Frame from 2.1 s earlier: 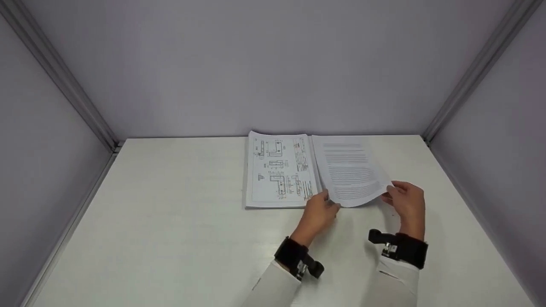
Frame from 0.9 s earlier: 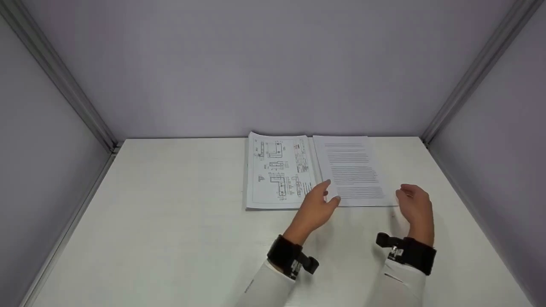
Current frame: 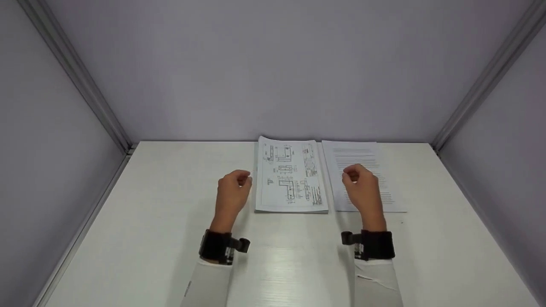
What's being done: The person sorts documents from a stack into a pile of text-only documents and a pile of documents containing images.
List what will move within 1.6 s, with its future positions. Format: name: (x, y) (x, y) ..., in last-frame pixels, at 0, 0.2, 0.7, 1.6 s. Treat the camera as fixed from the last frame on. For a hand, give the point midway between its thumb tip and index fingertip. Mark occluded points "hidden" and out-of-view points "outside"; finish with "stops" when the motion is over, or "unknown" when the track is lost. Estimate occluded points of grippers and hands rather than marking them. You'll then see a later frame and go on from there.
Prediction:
left hand: (253, 174) (251, 178) (254, 189) (258, 193)
right hand: (344, 172) (333, 176) (323, 192) (319, 198)

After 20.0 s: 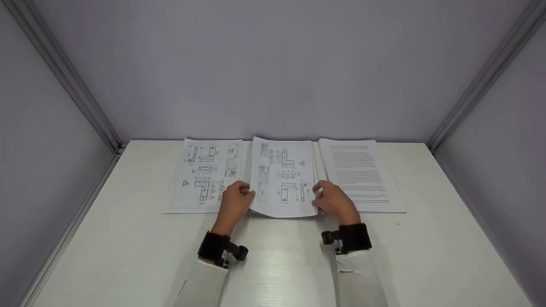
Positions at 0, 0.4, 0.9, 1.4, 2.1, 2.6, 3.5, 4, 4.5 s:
left hand: (254, 188) (254, 190) (254, 196) (252, 203) (256, 191) (255, 191) (260, 191) (255, 186) (254, 186)

